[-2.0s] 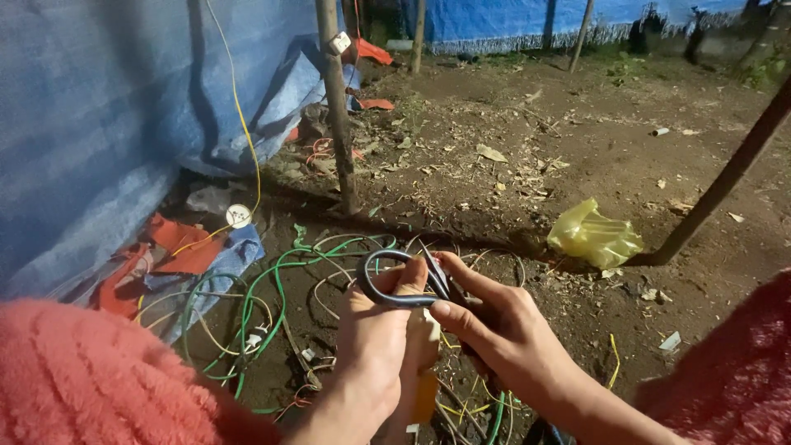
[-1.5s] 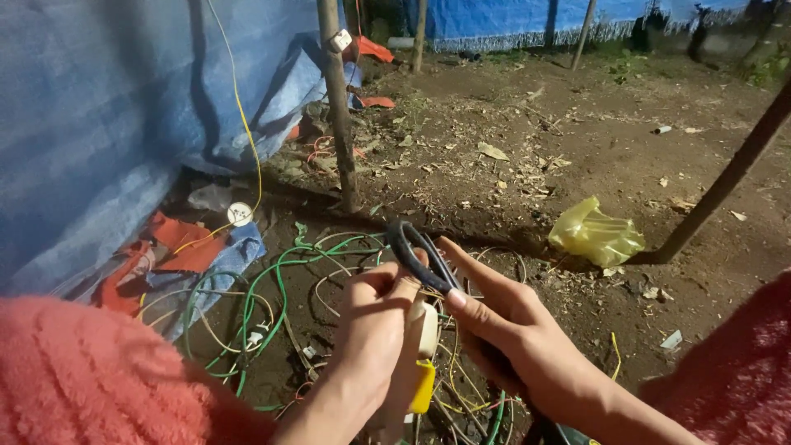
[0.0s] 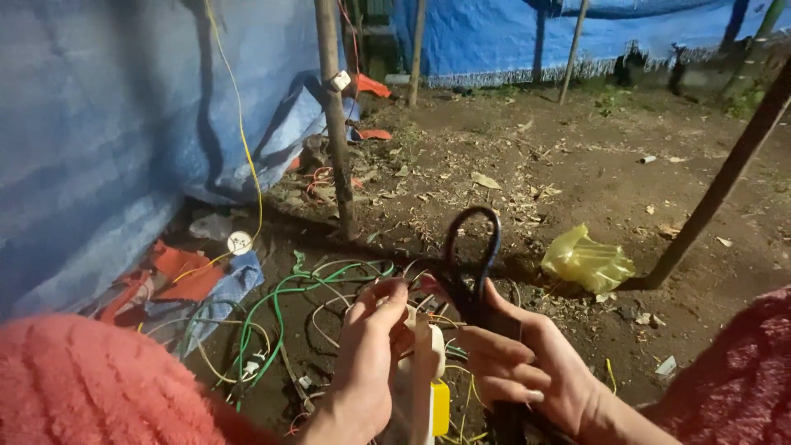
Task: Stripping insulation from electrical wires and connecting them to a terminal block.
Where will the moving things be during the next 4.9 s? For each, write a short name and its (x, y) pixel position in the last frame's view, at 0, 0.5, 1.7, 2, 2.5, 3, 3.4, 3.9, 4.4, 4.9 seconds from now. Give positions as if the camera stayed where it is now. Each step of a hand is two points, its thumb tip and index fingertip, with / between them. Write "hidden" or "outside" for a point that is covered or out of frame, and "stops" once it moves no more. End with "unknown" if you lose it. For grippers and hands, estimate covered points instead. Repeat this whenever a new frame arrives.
large black scissors: (492, 324) (499, 334) (502, 335) (510, 335) (497, 339) (496, 333) (493, 335) (463, 365) (457, 375) (450, 382)
white switchboard with yellow switch and attached wires: (424, 383) (424, 383) (413, 387) (411, 385) (401, 385) (397, 378) (430, 398) (442, 414) (437, 422) (434, 419)
left hand: (400, 293)/(408, 289) (390, 285)/(411, 294) (404, 283)/(415, 298) (400, 285)/(417, 303) (408, 291)/(413, 298) (404, 285)/(405, 301) (414, 308)/(429, 300) (420, 351)/(426, 357) (414, 374)/(423, 376) (413, 380)/(421, 396)
right hand: (491, 281)/(442, 273) (496, 279)/(428, 279) (495, 279)/(443, 270) (499, 279)/(433, 265) (479, 298)/(527, 358) (490, 283)/(436, 278) (488, 286)/(445, 295) (460, 336)/(472, 372) (449, 354)/(455, 376) (445, 361)/(467, 388)

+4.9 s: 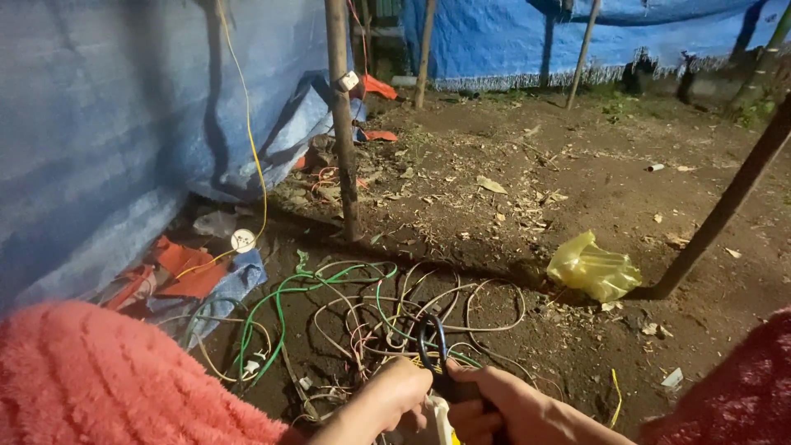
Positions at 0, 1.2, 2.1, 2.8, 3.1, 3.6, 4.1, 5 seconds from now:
large black scissors: (457, 389) (461, 373) (490, 353) (511, 334) stops
white switchboard with yellow switch and attached wires: (439, 426) (448, 416) (447, 398) (461, 378) (446, 396) (454, 393) (432, 400) (433, 400)
left hand: (419, 386)/(426, 402) (431, 355)/(440, 369) (430, 313)/(432, 349) (438, 283)/(450, 313) (435, 284)/(447, 322) (449, 309)/(465, 295) (435, 298)/(446, 286) (426, 298)/(439, 285)
right hand: (452, 367)/(474, 396) (451, 340)/(456, 377) (477, 303)/(471, 336) (501, 279)/(539, 331) (503, 284)/(538, 334) (511, 286)/(545, 327) (510, 276)/(538, 328) (512, 273)/(478, 285)

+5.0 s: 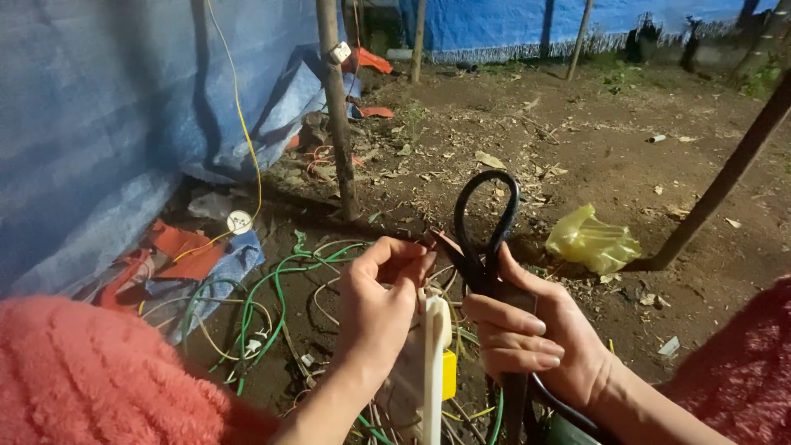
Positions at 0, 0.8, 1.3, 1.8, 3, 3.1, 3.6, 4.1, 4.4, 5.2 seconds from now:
large black scissors: (507, 303) (492, 324) (493, 326) (482, 328) (475, 323) (475, 323) (499, 319) (492, 327) (498, 353) (507, 372)
white switchboard with yellow switch and attached wires: (428, 371) (420, 378) (427, 381) (414, 387) (431, 387) (431, 387) (430, 389) (426, 393) (434, 391) (444, 389)
left hand: (419, 272)/(432, 259) (416, 269)/(429, 270) (444, 282)/(452, 285) (456, 287)/(451, 301) (448, 278)/(457, 294) (450, 273)/(456, 294) (439, 284)/(448, 324) (422, 291)/(426, 298) (449, 298)/(440, 313) (476, 298)/(468, 306)
right hand: (505, 243)/(470, 256) (467, 283)/(432, 253) (472, 278)/(441, 259) (463, 287)/(438, 276) (460, 284)/(436, 296) (458, 284)/(434, 296) (476, 276)/(467, 259) (472, 275)/(490, 321) (465, 337)/(488, 348) (475, 348)/(487, 355)

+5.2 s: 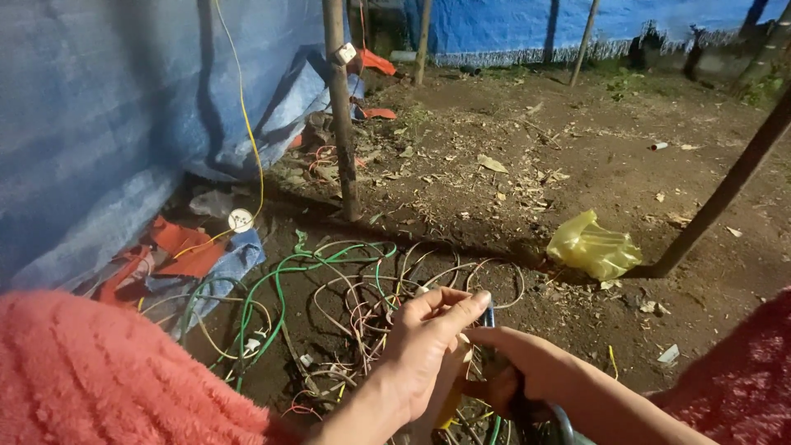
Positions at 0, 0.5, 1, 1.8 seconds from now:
white switchboard with yellow switch and attached wires: (447, 393) (463, 400) (453, 394) (458, 395)
right hand: (478, 352)/(490, 359) (503, 385)/(469, 358) (477, 329)/(497, 357) (479, 320)/(495, 362)

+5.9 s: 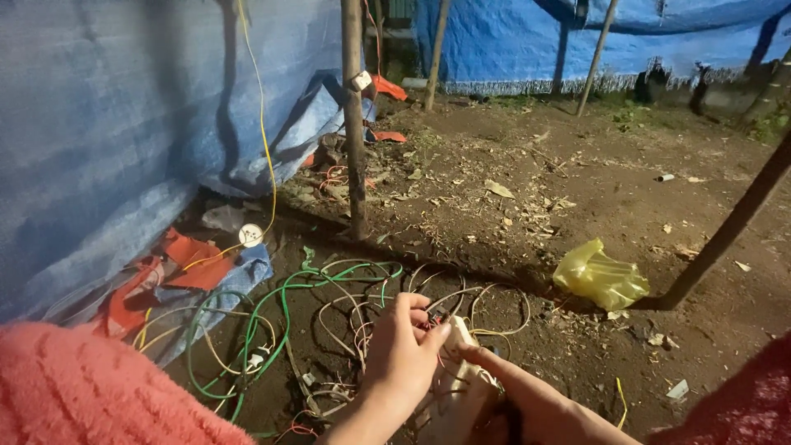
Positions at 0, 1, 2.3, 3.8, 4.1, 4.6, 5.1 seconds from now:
large black scissors: (507, 414) (511, 412) (508, 416) (526, 380) (527, 393) (502, 368) (443, 396)
white switchboard with yellow switch and attached wires: (457, 389) (459, 395) (458, 401) (447, 283) (420, 275) (415, 349) (400, 429)
left hand: (444, 330)/(428, 306) (455, 315)/(450, 325) (453, 319)/(447, 294) (368, 285)/(378, 281) (334, 282)/(349, 282) (313, 251)/(340, 258) (343, 262)/(371, 286)
right hand: (469, 351)/(490, 401) (473, 342)/(474, 397) (471, 347)/(482, 400) (518, 301)/(481, 311) (504, 302)/(502, 330) (453, 374)/(438, 335) (423, 439)/(411, 381)

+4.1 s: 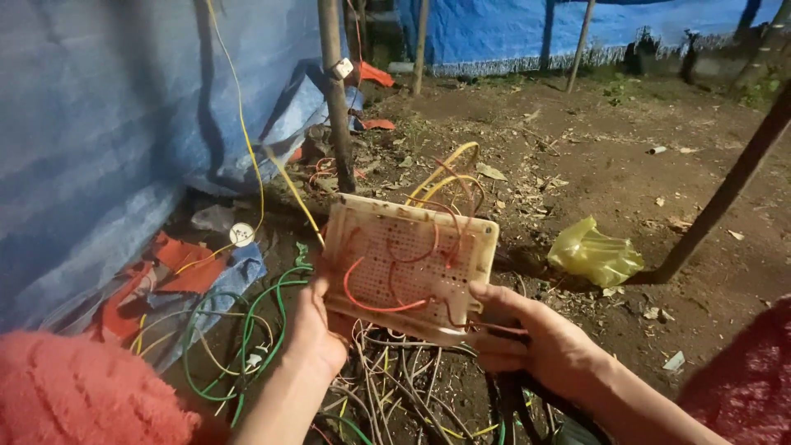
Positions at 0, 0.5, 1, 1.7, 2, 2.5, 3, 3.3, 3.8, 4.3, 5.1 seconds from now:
large black scissors: (514, 377) (491, 354) (435, 386) (472, 346) (498, 341) (512, 337) (497, 355) (508, 339) (519, 340) (495, 347) (472, 352)
white switchboard with yellow switch and attached wires: (405, 267) (404, 341) (393, 420) (363, 390) (370, 396) (395, 436) (394, 430) (414, 433) (392, 439) (393, 443) (399, 441)
left hand: (322, 280)/(336, 278) (295, 250)/(324, 255) (326, 259)/(358, 282) (361, 273)/(378, 261) (361, 264)/(371, 249) (422, 286)/(430, 291) (426, 303)/(430, 293) (419, 301)/(413, 292) (444, 323)/(456, 325) (369, 295)/(380, 280) (399, 306)/(410, 295)
right hand: (488, 289)/(489, 316) (441, 364)/(428, 325) (416, 429)/(403, 372) (471, 377)/(471, 366) (464, 331)/(466, 335) (506, 279)/(471, 277) (478, 306)/(473, 308) (489, 291)/(478, 273) (497, 280)/(496, 290) (484, 285)/(484, 320) (446, 326)/(424, 278)

